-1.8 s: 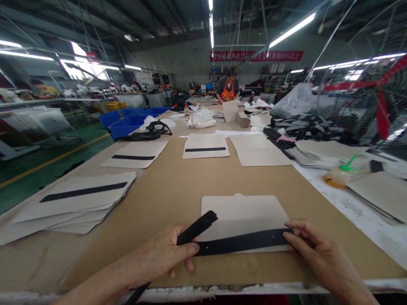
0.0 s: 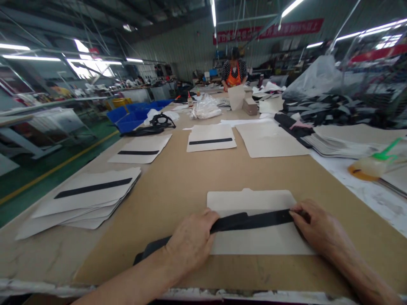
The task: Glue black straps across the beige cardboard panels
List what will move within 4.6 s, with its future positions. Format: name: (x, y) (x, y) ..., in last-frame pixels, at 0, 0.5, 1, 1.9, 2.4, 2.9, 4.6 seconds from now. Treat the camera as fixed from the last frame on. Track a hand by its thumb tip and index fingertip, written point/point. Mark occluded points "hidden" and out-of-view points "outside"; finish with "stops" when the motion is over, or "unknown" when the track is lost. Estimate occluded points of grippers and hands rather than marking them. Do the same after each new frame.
bundle of black straps: (219, 225) (217, 206) (219, 205) (174, 233) (155, 209) (136, 183) hidden
black strap: (258, 220) (254, 217) (254, 216) (249, 215) (234, 192) (217, 168) (207, 144)
beige cardboard panel: (256, 223) (256, 223) (256, 223) (256, 223) (236, 196) (218, 171) (207, 146)
beige cardboard panel: (270, 139) (270, 139) (270, 139) (270, 139) (270, 139) (270, 139) (267, 164)
left hand: (213, 232)/(219, 229) (217, 217)/(215, 215) (217, 216)/(215, 213) (213, 236)/(227, 218) unknown
right hand: (293, 212)/(292, 215) (294, 214)/(293, 215) (293, 213)/(294, 216) (300, 230)/(282, 216) unknown

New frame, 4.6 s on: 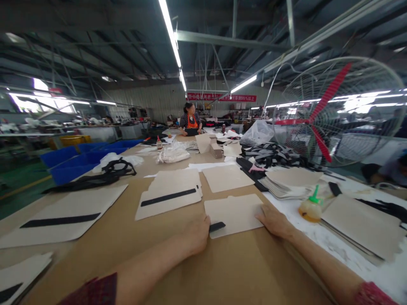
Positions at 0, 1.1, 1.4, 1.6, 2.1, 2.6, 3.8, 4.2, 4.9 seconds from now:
beige cardboard panel: (235, 213) outside stops
right hand: (257, 214)/(260, 208) outside outside outside outside outside outside outside outside

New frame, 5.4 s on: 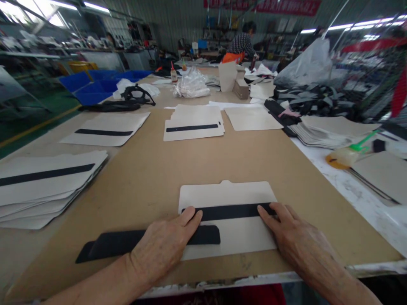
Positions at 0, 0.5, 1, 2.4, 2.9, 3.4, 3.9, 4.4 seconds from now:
bundle of black straps: (130, 243) (113, 222) (90, 193) hidden (146, 178) (154, 203) (179, 240) (160, 219)
beige cardboard panel: (230, 218) (218, 196) (206, 172) (188, 136) stops
black strap: (230, 211) (221, 193) (208, 169) (186, 135) (186, 135) (186, 135) (186, 135) (231, 200)
beige cardboard panel: (252, 119) (252, 119) (252, 119) (250, 118) (266, 183) (232, 218) (237, 227) (237, 227)

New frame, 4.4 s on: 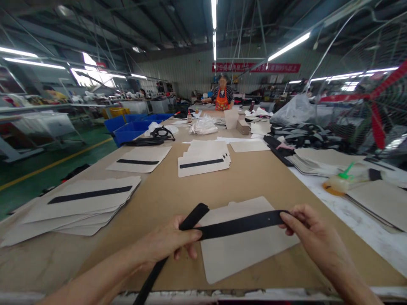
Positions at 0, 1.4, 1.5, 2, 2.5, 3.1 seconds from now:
bundle of black straps: (189, 223) (205, 222) (206, 222) (220, 243) (211, 226) (210, 224)
black strap: (240, 225) (232, 229) (232, 230) (245, 235) stops
left hand: (207, 232)/(203, 232) (211, 229)/(210, 232) (210, 230)/(210, 232) (211, 252)/(214, 251) (209, 239)/(208, 241) (208, 239)/(207, 238)
right hand: (279, 213)/(284, 220) (272, 213)/(269, 212) (272, 213)/(269, 212) (272, 214)/(271, 217) stops

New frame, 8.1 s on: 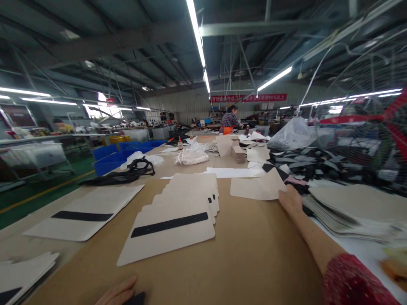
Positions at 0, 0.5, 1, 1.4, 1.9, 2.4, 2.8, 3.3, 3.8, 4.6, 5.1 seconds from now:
bundle of black straps: hidden (130, 304) hidden hidden hidden outside outside outside hidden outside outside
beige cardboard panel: (258, 186) outside outside hidden hidden hidden hidden hidden hidden hidden hidden
right hand: (281, 190)/(282, 190) outside unknown

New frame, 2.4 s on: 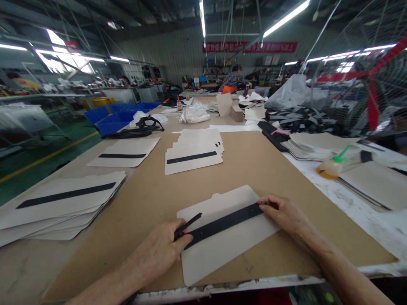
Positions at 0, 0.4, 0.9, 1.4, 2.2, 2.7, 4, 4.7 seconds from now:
bundle of black straps: (184, 226) (185, 224) (186, 224) (198, 247) (191, 223) (191, 223) hidden hidden
beige cardboard panel: (224, 232) (224, 232) (224, 232) (224, 232) (224, 232) (224, 232) hidden (200, 220)
black strap: (224, 223) (221, 222) (221, 222) (229, 226) (227, 221) (228, 222) hidden (211, 213)
left hand: (192, 235)/(190, 241) (191, 231)/(188, 238) (190, 232)/(188, 237) (192, 254)/(194, 252) (191, 236)/(190, 239) (191, 239)/(189, 238) unknown

